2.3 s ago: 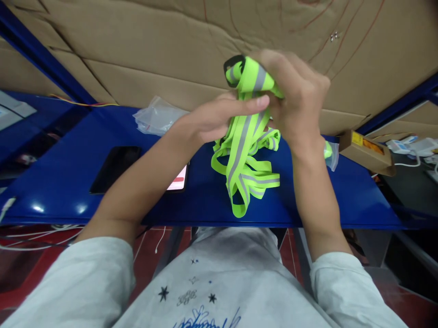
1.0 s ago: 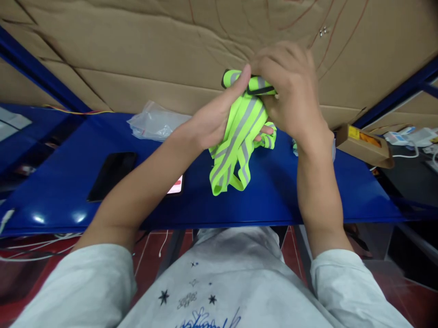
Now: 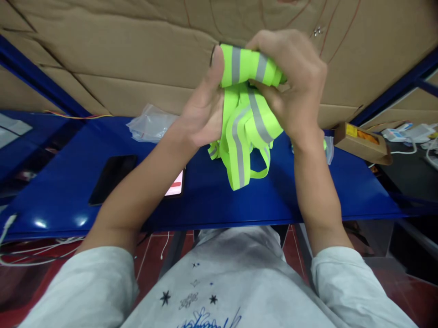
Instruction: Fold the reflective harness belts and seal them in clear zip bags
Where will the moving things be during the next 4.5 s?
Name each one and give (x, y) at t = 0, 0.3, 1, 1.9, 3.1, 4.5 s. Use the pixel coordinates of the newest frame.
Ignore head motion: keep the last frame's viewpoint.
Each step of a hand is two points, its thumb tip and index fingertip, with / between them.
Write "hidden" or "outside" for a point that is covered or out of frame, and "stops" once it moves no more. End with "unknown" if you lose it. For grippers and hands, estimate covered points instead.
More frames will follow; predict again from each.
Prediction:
neon reflective harness belt: (245, 105) (235, 101) (245, 104) (231, 104) (222, 83) (272, 140)
left hand: (221, 45)/(283, 62) (236, 88)/(248, 77) (244, 102)/(252, 101) unknown
right hand: (256, 72)/(240, 53) (261, 95)/(249, 58) (252, 96)/(253, 70) (245, 107)/(232, 92) (244, 92)/(214, 71) (267, 146)/(268, 134)

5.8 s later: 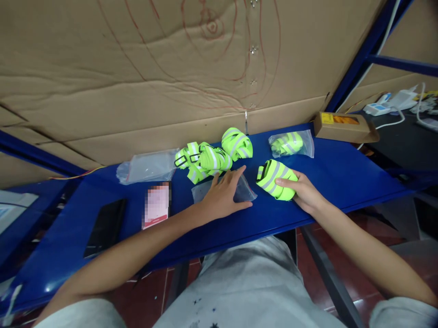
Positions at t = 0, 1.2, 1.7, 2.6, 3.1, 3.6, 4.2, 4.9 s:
neon reflective harness belt: (277, 179) (258, 197) (250, 197) (225, 175) (228, 185) (231, 191) (220, 202) (227, 204)
clear zip bag: (222, 190) (222, 214) (222, 215) (218, 183) (226, 186) (231, 189) (220, 198) (227, 203)
left hand: (251, 206)/(245, 167) (253, 213)/(247, 186) (254, 208)/(245, 185) (234, 159)/(225, 157) (234, 161)/(230, 150) (233, 167)/(235, 171) (207, 173)/(217, 174) (208, 173)/(220, 178)
right hand: (274, 181)/(271, 173) (256, 206)/(252, 190) (252, 196)/(253, 190) (237, 145)/(235, 165) (235, 164)/(227, 167) (242, 166)/(256, 172) (234, 160)/(233, 169) (230, 166)/(240, 173)

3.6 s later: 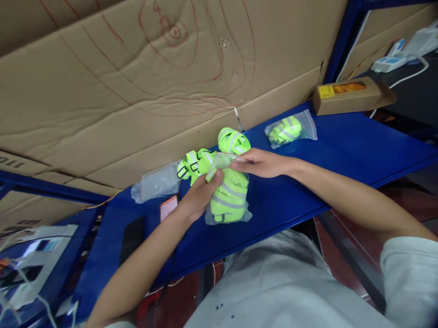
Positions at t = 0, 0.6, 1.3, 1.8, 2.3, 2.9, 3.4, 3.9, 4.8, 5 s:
neon reflective harness belt: (229, 195) (221, 207) (233, 206) (231, 204) (232, 205) (232, 206) (232, 208) (237, 211) (241, 215) (241, 215)
clear zip bag: (228, 193) (220, 203) (232, 206) (230, 201) (232, 202) (231, 204) (231, 206) (236, 210) (239, 213) (240, 213)
left hand: (225, 170)/(232, 173) (202, 181)/(216, 179) (205, 180)/(220, 181) (203, 181)/(211, 180) (211, 186)/(212, 184) (211, 187)/(214, 184) (215, 190)/(216, 186) (219, 192)/(220, 189) (222, 194)/(224, 191) (223, 193)/(225, 190)
right hand: (231, 168)/(251, 170) (225, 163)/(229, 171) (224, 169)/(239, 173) (227, 169)/(237, 170) (227, 173)/(238, 172) (223, 178)/(233, 174) (221, 181)/(230, 177) (223, 185)/(232, 181) (229, 189)/(231, 186) (226, 190)/(230, 187)

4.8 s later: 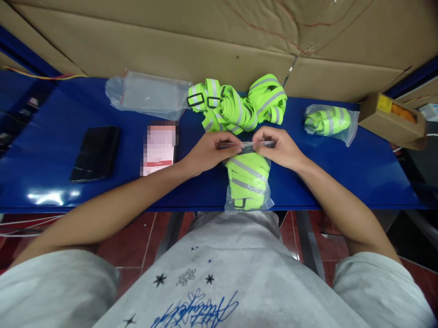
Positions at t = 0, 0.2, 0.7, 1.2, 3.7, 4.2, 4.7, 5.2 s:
neon reflective harness belt: (248, 180) (248, 180) (246, 183) (243, 182) (334, 97) stops
clear zip bag: (248, 178) (248, 179) (246, 182) (244, 181) (340, 97) stops
neon reflective harness belt: (215, 101) (215, 101) (215, 101) (215, 101) (215, 101) (204, 76) (232, 78) (269, 151)
left hand: (246, 151)/(243, 148) (247, 150)/(245, 148) (244, 150)/(240, 150) (244, 150)/(239, 149) (200, 119)/(206, 79) (191, 77)/(197, 67) (231, 95)/(223, 107) (251, 163)/(249, 151)
right hand: (252, 149)/(255, 148) (249, 148)/(251, 148) (243, 154)/(246, 152) (244, 150)/(245, 151) (262, 137)/(256, 137) (261, 138)/(256, 138) (254, 147)/(275, 106) (285, 122)/(282, 122)

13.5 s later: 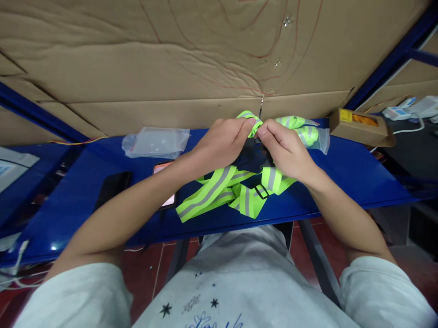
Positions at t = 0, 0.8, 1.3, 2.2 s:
neon reflective harness belt: (240, 187) (248, 149) (219, 139) (220, 144)
left hand: (254, 122)/(245, 144) (257, 121)/(256, 105) (213, 69)/(217, 72) (245, 130)/(246, 106)
right hand: (256, 130)/(265, 146) outside/(247, 27) unknown

